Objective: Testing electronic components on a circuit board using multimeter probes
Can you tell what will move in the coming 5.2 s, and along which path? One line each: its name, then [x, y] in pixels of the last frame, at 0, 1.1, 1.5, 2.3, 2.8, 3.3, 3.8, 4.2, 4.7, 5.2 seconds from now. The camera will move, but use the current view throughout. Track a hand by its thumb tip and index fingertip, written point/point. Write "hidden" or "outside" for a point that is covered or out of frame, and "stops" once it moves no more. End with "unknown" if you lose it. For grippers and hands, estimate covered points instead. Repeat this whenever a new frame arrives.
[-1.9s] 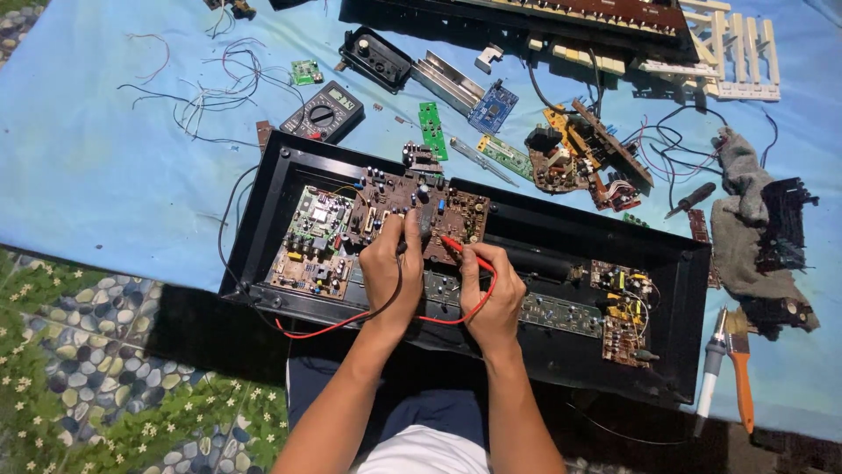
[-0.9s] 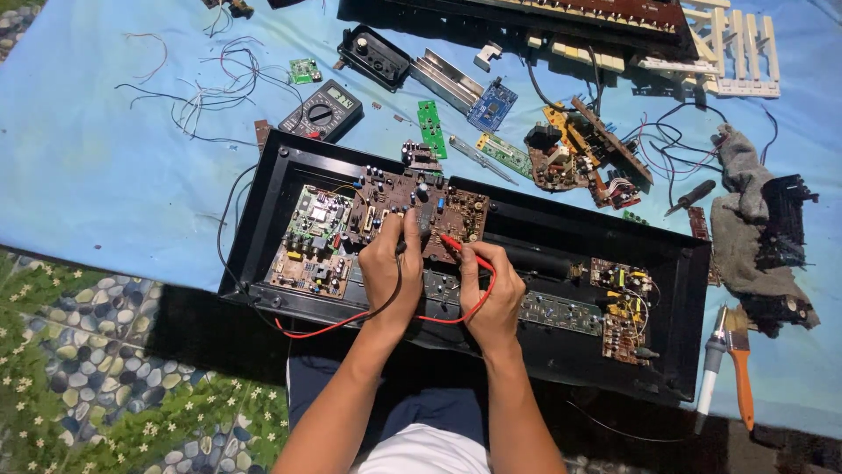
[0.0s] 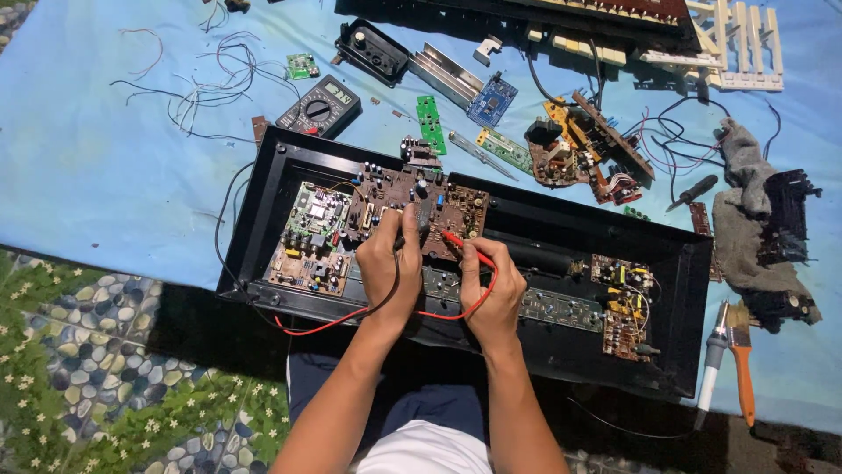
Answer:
left hand: [410, 207]/[413, 237] [413, 207]/[414, 238] [417, 204]/[417, 234] [420, 205]/[418, 233] [420, 207]/[420, 234] [418, 223]/[419, 253] stops

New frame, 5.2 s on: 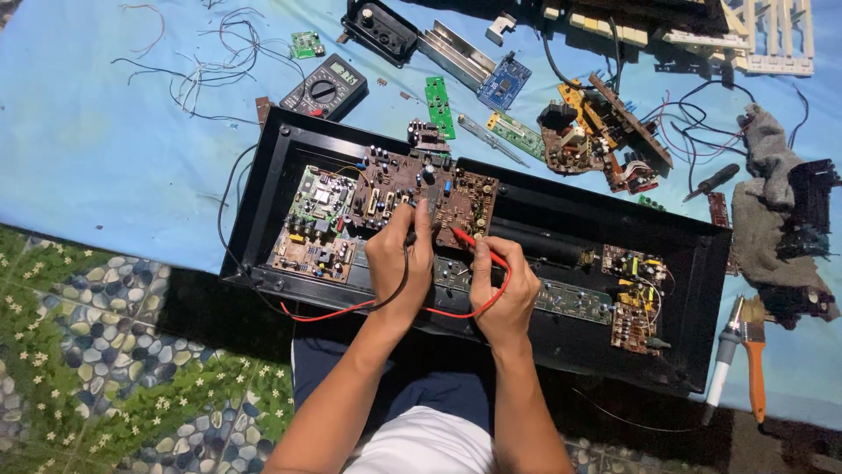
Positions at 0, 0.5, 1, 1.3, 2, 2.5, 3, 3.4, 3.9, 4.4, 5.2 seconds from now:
red multimeter probe: [464, 237] [466, 237] [466, 236] [465, 236] [466, 235] [468, 234] [468, 233] [468, 233] [468, 233] [470, 230] [478, 223]
left hand: [427, 203]/[425, 235] [424, 203]/[425, 235] [425, 202]/[425, 233] [425, 202]/[427, 234] [428, 200]/[427, 232] [431, 199]/[429, 230] [431, 198]/[429, 231] [430, 197]/[428, 230] [429, 198]/[429, 229] [431, 192]/[431, 222] [432, 188]/[432, 219]
right hand: [479, 245]/[477, 244] [481, 244]/[479, 243] [481, 243]/[477, 243] [480, 243]/[476, 242] [477, 243]/[475, 242] [481, 242]/[480, 238] [482, 242]/[479, 240] [483, 242]/[481, 239] [482, 242]/[481, 239] [482, 240]/[481, 237] [490, 234]/[489, 229]

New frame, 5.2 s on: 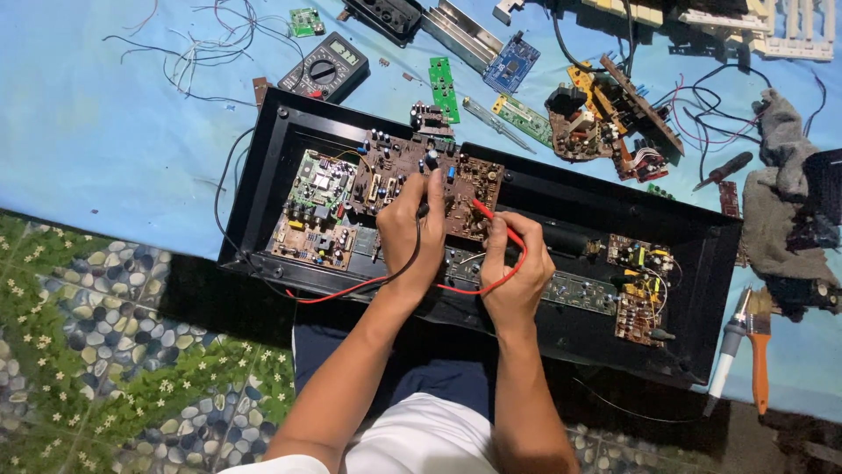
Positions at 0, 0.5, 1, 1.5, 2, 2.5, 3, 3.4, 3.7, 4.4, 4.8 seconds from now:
red multimeter probe: [484, 209] [477, 208] [476, 204] [478, 188] [469, 178] [468, 179] [485, 179] [472, 186] [469, 183] [474, 181] [509, 174]
black multimeter probe: [424, 204] [424, 203] [424, 200] [417, 184] [416, 181] [425, 189] [423, 188] [425, 189] stops
left hand: [439, 172]/[438, 204] [438, 174]/[437, 206] [438, 171]/[438, 205] [430, 151]/[433, 185] [431, 148]/[431, 180] [438, 160]/[436, 188] stops
right hand: [496, 220]/[496, 216] [491, 216]/[490, 212] [490, 214]/[489, 211] [491, 194]/[490, 192] [480, 183]/[481, 183] [480, 184]/[481, 184] [499, 175]/[494, 181] [453, 182]/[454, 152] [454, 173]/[452, 162] [455, 169]/[453, 158] [503, 166]/[503, 156]

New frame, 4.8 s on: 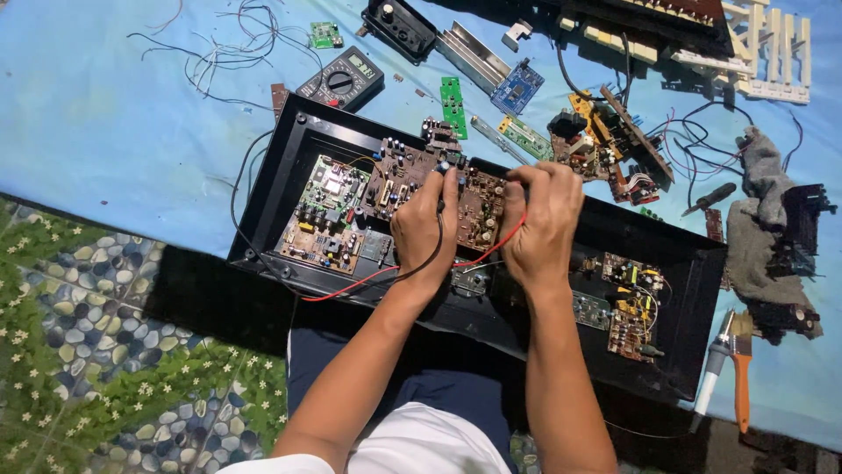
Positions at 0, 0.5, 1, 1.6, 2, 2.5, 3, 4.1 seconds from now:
red multimeter probe: [516, 192] [485, 198] stops
right hand: [512, 184]/[509, 177] [483, 208]/[485, 199] [496, 201]/[487, 201] stops

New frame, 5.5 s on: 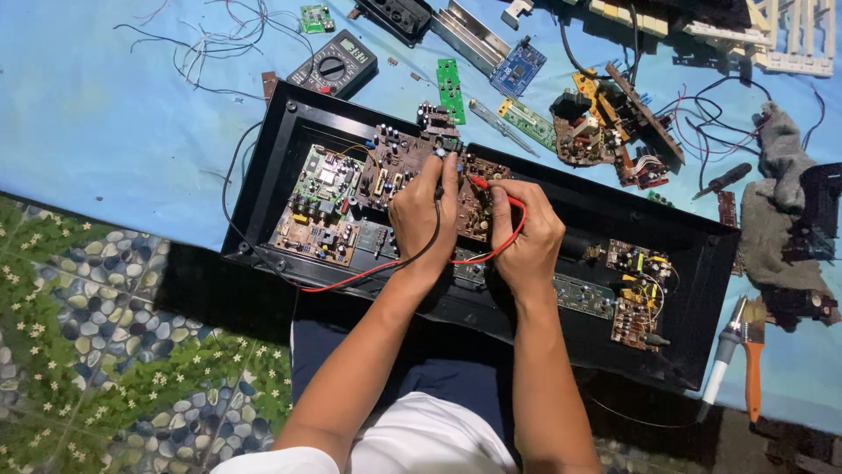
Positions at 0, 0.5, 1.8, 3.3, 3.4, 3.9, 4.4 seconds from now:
black multimeter probe: [439, 186] [439, 186] [444, 181] [441, 138] [441, 137] [435, 134] [430, 139]
left hand: [452, 159]/[450, 189] [453, 158]/[452, 186] [455, 151]/[460, 182] [451, 112]/[446, 144] [451, 112]/[448, 145] [446, 109]/[445, 142] [445, 114]/[440, 140]

